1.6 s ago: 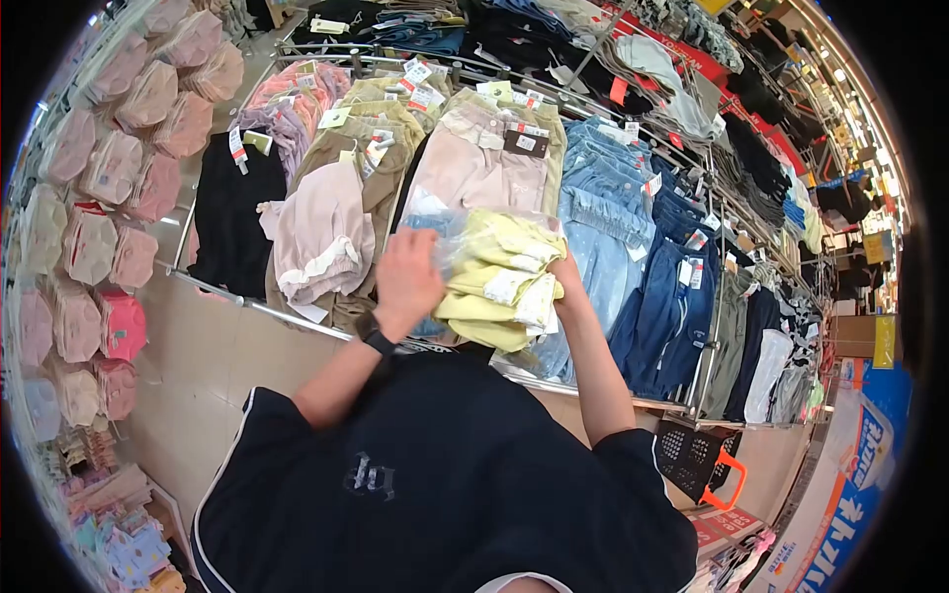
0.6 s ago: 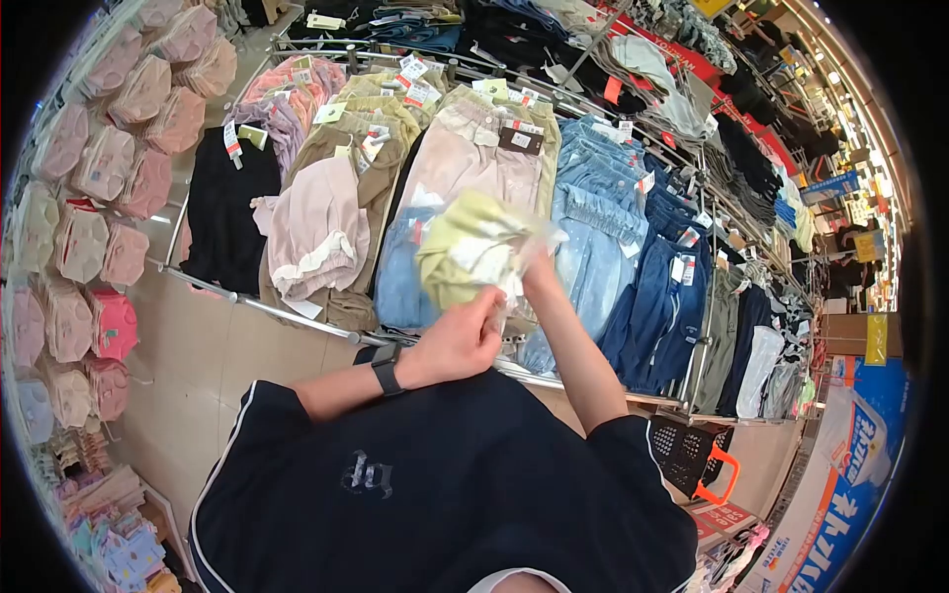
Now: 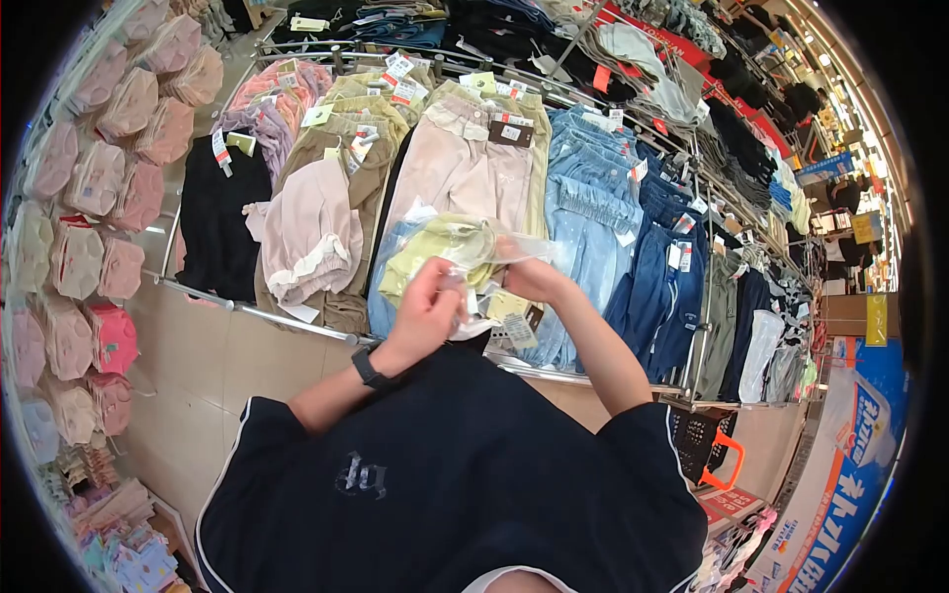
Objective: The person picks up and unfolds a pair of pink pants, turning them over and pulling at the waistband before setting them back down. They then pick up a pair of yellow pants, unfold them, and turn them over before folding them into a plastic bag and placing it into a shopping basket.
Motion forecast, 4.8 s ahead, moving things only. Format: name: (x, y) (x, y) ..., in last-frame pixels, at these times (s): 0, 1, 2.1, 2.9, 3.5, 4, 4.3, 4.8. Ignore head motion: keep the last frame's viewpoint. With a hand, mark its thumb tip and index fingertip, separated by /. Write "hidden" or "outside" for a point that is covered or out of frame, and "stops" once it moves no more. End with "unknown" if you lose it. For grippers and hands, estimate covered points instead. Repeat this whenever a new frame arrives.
folded yellow pants: (437, 259) (441, 276) (460, 278) stops
clear plastic zip bag: (474, 264) (467, 280) (502, 290) (469, 264) (481, 268) (485, 271) (484, 274) (496, 282)
left hand: (455, 291)/(459, 278) (510, 338)/(513, 330) (503, 352)/(507, 332) (491, 335)/(500, 329) (496, 345)/(489, 344) (500, 353)/(485, 354) (500, 364)/(486, 363) (522, 364)/(507, 361)
right hand: (493, 243)/(478, 242) (473, 274)/(475, 256) (512, 361)/(518, 352) (506, 339)/(516, 328) (513, 341)/(512, 331) (551, 301)/(541, 291) (541, 299)/(536, 288) (547, 295)/(546, 283)

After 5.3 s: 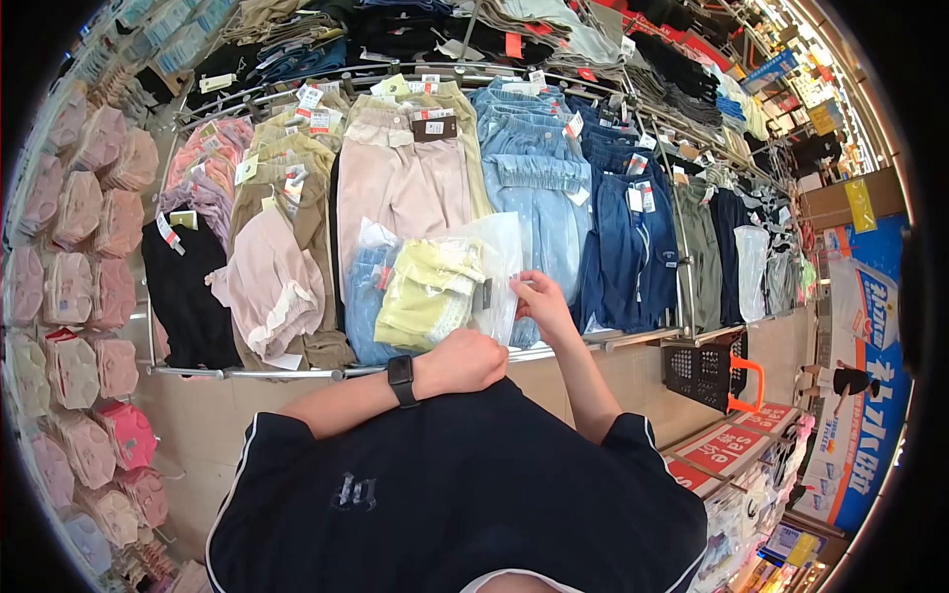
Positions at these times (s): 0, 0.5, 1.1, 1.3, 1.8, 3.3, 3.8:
folded yellow pants: (429, 294) (429, 294) (429, 294) (429, 294) (429, 294) (429, 294) (434, 315)
clear plastic zip bag: (455, 289) (459, 290) (471, 292) (474, 293) (470, 290) (443, 301) (446, 317)
left hand: (501, 364)/(486, 365) (504, 370)/(490, 369) (462, 311)/(460, 274) unknown
right hand: (513, 283)/(512, 281) (524, 249)/(521, 256) (522, 239)/(521, 239) (522, 243)/(521, 243) (514, 242)/(517, 241) (488, 274)/(489, 264) (496, 270)/(493, 259)

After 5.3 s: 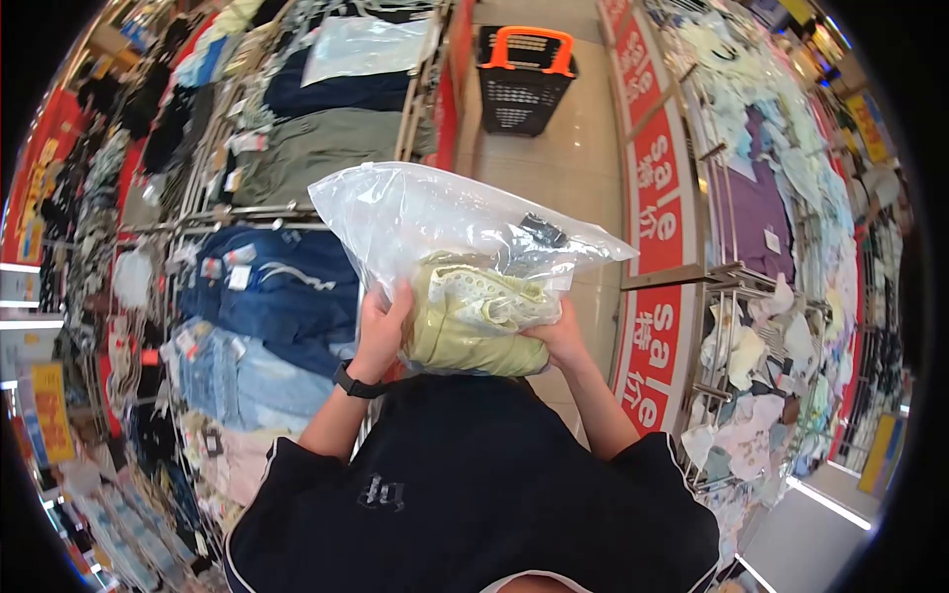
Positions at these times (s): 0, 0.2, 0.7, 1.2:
folded yellow pants: (474, 316) (504, 279) (507, 186) hidden
clear plastic zip bag: (467, 264) (494, 206) (493, 105) outside
left hand: (411, 288)/(414, 267) (460, 275)/(467, 217) (488, 128)/(493, 112) (503, 0)/outside
right hand: (517, 329)/(521, 292) (543, 267)/(546, 235) (549, 134)/(565, 109) (600, 5)/outside

